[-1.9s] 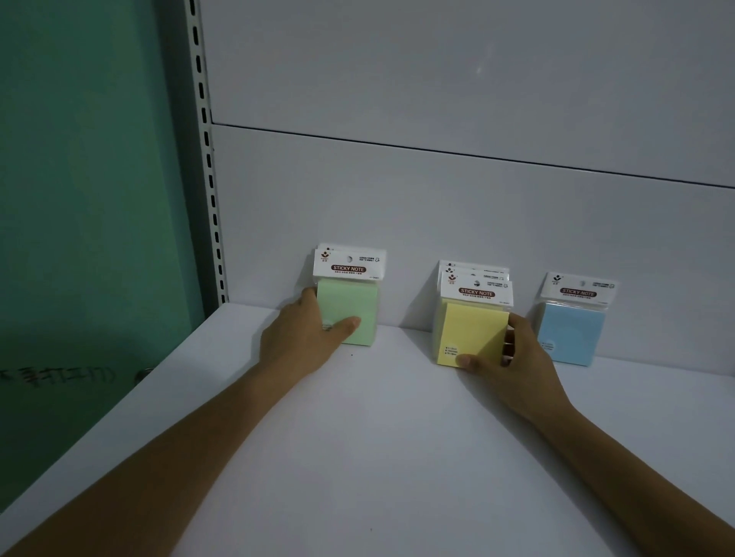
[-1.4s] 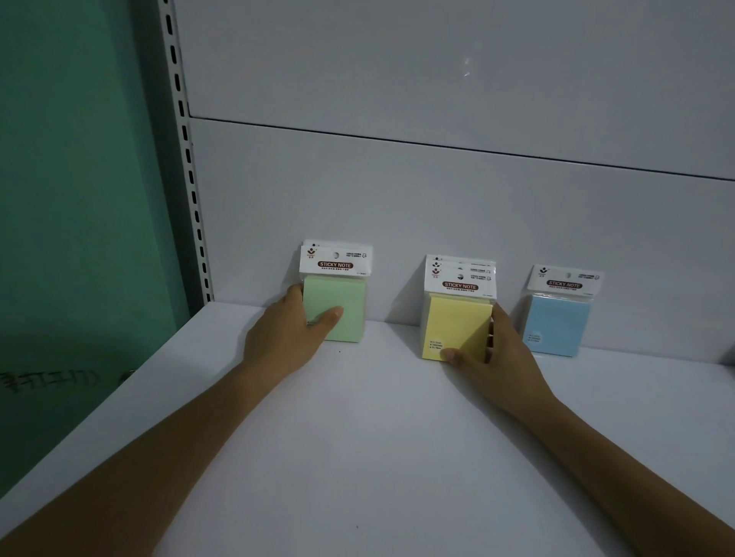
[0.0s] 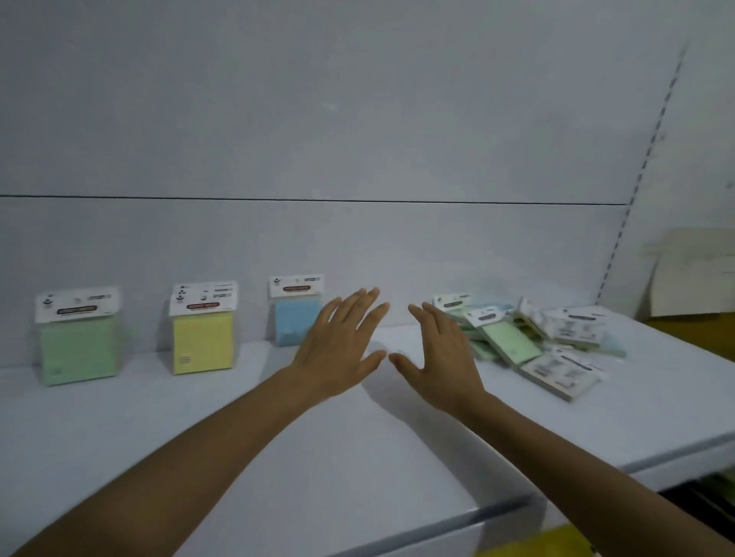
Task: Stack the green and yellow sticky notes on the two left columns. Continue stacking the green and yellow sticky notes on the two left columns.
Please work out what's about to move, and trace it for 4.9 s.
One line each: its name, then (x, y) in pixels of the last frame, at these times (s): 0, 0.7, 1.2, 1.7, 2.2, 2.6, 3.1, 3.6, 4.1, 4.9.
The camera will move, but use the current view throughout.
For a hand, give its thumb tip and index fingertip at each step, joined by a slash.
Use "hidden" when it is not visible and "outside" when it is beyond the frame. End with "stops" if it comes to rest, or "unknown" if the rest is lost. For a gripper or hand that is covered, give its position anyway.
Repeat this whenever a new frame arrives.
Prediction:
green sticky note pack: (563, 373) (579, 370) (588, 359) (537, 345) (524, 343) (498, 339) (353, 363) (137, 367) (73, 360) (76, 347)
yellow sticky note pack: (574, 330) (597, 331) (603, 319) (608, 329) (613, 308) (556, 311) (403, 344) (193, 352) (165, 342) (170, 343)
left hand: (389, 348)/(387, 297) (574, 379)/(552, 354) (575, 360)/(560, 363) (520, 336)/(513, 331) (507, 334)/(501, 332) (497, 333)/(492, 336) (352, 360)/(346, 361) (147, 358)/(145, 354) (75, 368)/(48, 378) (80, 362)/(33, 333)
right hand: (390, 349)/(412, 301) (599, 351)/(598, 323) (606, 321)/(596, 322) (596, 332)/(601, 317) (596, 321)/(604, 311) (530, 335)/(539, 323) (389, 366)/(405, 350) (212, 365)/(236, 352) (213, 350)/(230, 343) (194, 360)/(235, 337)

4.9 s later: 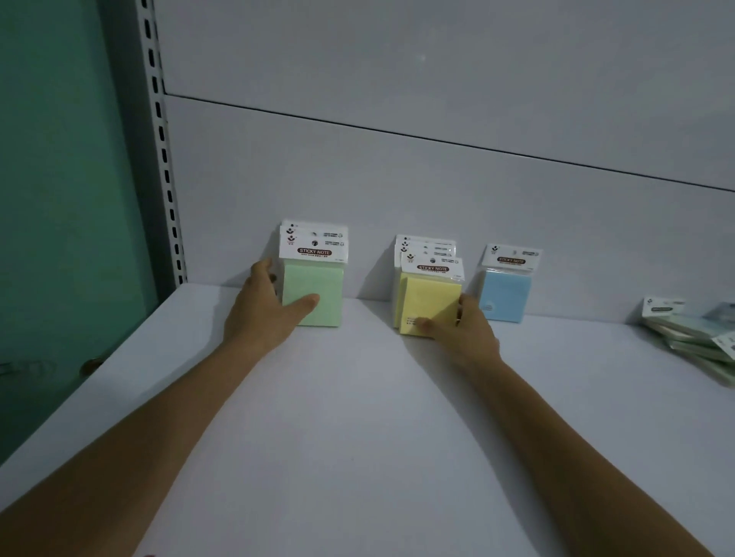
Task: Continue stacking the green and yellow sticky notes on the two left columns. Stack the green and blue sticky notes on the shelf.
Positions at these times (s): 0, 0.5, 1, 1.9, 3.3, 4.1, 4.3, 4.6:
left hand: (316, 297)/(270, 260) (322, 311)/(284, 268) (373, 300)/(339, 231) (417, 320)/(391, 286) outside outside outside outside
right hand: (417, 318)/(447, 301) (403, 307)/(456, 283) (389, 319)/(451, 280) (417, 321)/(434, 302) outside outside outside outside

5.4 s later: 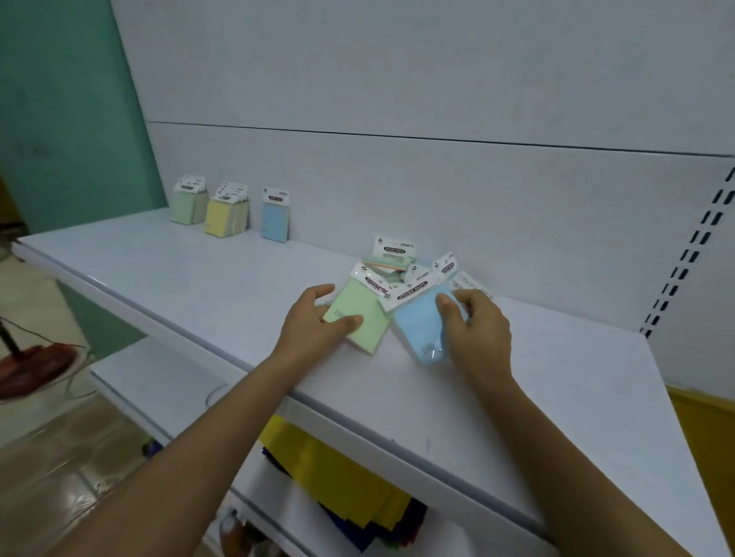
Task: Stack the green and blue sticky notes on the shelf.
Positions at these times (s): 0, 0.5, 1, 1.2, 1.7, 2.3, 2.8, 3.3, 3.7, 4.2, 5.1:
green sticky note pack: (362, 309) (333, 296) (240, 278) (124, 258) outside (35, 217) (153, 209) (177, 202) stops
blue sticky note pack: (423, 315) (431, 314) (265, 244) (181, 236) (58, 241) (100, 196) (170, 200) (180, 200) (182, 205) (198, 202) (276, 222)
left hand: (359, 316)/(340, 293) (335, 297)/(322, 287) (244, 267)/(231, 254) (127, 259)/(118, 245) outside (31, 218)/(33, 210) (149, 215)/(156, 209) (172, 206)/(172, 194) (180, 206)/(179, 196) (168, 189)/(176, 188) (263, 238)/(269, 219)
right hand: (446, 293)/(450, 295) (445, 304)/(447, 304) (279, 237)/(284, 234) (188, 227)/(197, 223) (58, 228)/(76, 222) (101, 186)/(104, 188) (172, 193)/(168, 193) (182, 194)/(180, 191) (184, 199)/(182, 198) (199, 195)/(200, 193) (270, 233)/(288, 222)

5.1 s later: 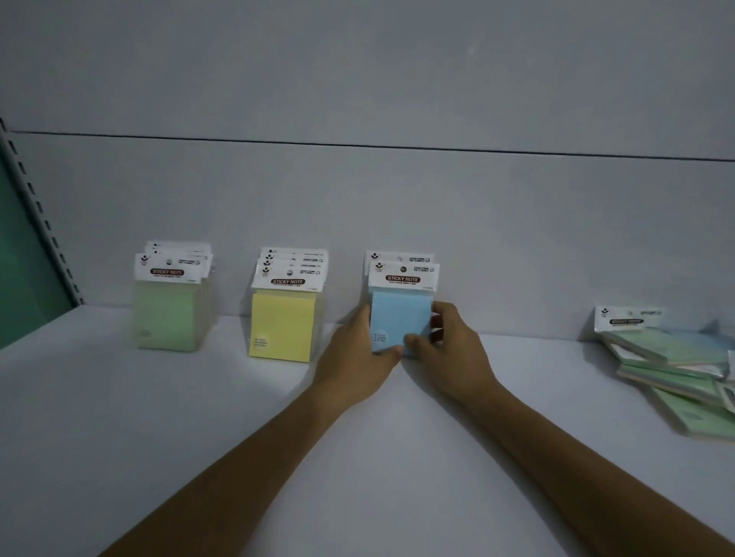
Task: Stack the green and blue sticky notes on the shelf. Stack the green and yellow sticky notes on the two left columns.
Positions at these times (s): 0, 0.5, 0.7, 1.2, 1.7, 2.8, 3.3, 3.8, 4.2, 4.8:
blue sticky note pack: (402, 310) (415, 304) stops
green sticky note pack: (660, 341) (660, 341) (660, 341) (660, 341) (660, 341) (686, 352) (652, 351) (658, 352) (632, 330) (586, 328)
left hand: (399, 346)/(384, 305) (411, 360)/(386, 296) (413, 361)/(386, 299) (421, 368)/(387, 297) (420, 360)/(399, 293) outside/(699, 375) (701, 365)/(641, 345) (704, 368)/(661, 347) (672, 362)/(628, 326) (642, 355)/(593, 337)
right hand: (406, 333)/(423, 304) (423, 323)/(438, 307) (424, 323)/(440, 311) (424, 323)/(441, 313) (469, 366)/(490, 343) outside outside outside outside outside

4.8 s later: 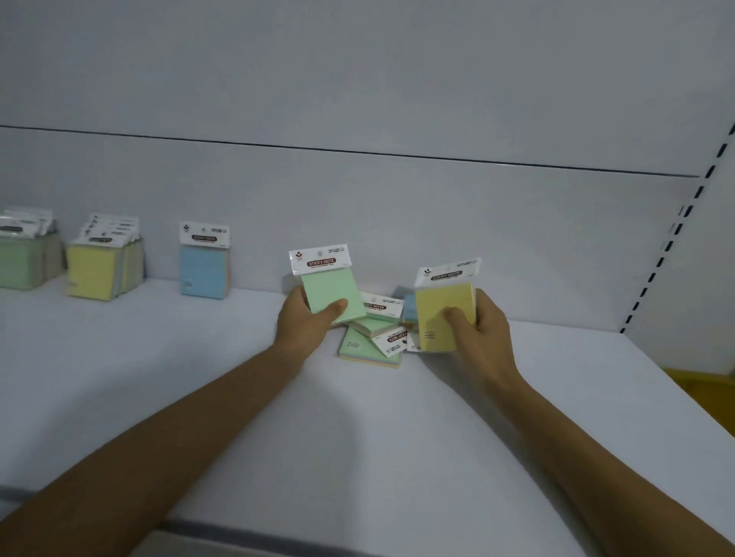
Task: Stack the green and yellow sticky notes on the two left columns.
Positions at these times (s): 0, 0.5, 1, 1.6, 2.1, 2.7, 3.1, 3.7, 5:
green sticky note pack: (328, 286) (203, 298) outside outside (9, 278) (22, 258) (40, 260) (42, 259) outside
yellow sticky note pack: (446, 307) (303, 312) (22, 352) (47, 302) (86, 279) (97, 272) (110, 271) (102, 271) (102, 271)
left hand: (342, 303)/(321, 291) (194, 308)/(190, 297) outside outside outside (6, 268)/outside (14, 268)/(27, 252) (17, 268)/(26, 249) outside
right hand: (450, 312)/(444, 305) (300, 316)/(306, 298) (16, 349)/(20, 329) (40, 314)/(52, 291) (76, 289)/(105, 289) (76, 282)/(120, 269) (86, 284)/(129, 273) (47, 268)/(73, 239) outside/(22, 259)

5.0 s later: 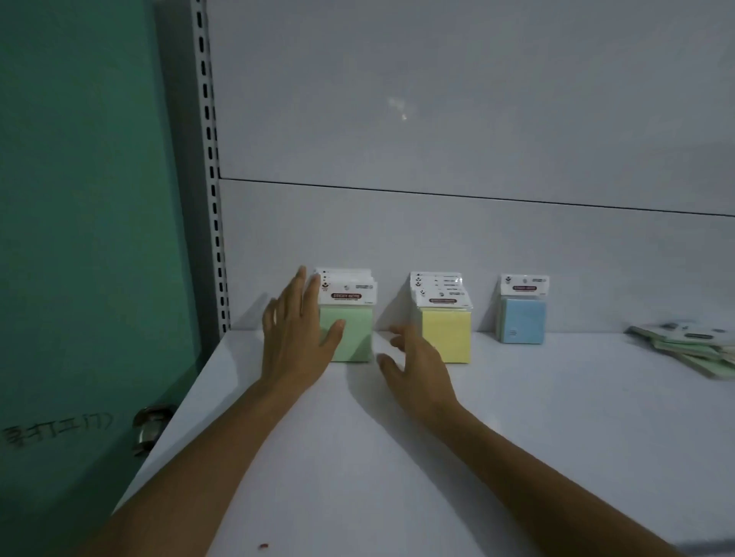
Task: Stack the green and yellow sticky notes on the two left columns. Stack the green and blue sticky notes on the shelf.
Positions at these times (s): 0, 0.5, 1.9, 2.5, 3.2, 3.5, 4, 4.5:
green sticky note pack: (680, 338) (680, 338) (679, 343) (680, 362) (643, 335) (637, 339) (642, 337) (591, 348)
left hand: (342, 320)/(313, 273) (479, 366)/(481, 313) outside/(703, 351) (709, 360)/(675, 344) (671, 339)/(643, 325) (655, 336)/(648, 327) (665, 344)/(653, 331) (619, 342)/(610, 342)
right hand: (380, 350)/(390, 326) (523, 364)/(532, 341) outside outside outside/(706, 348) outside outside (696, 343)/(690, 326)

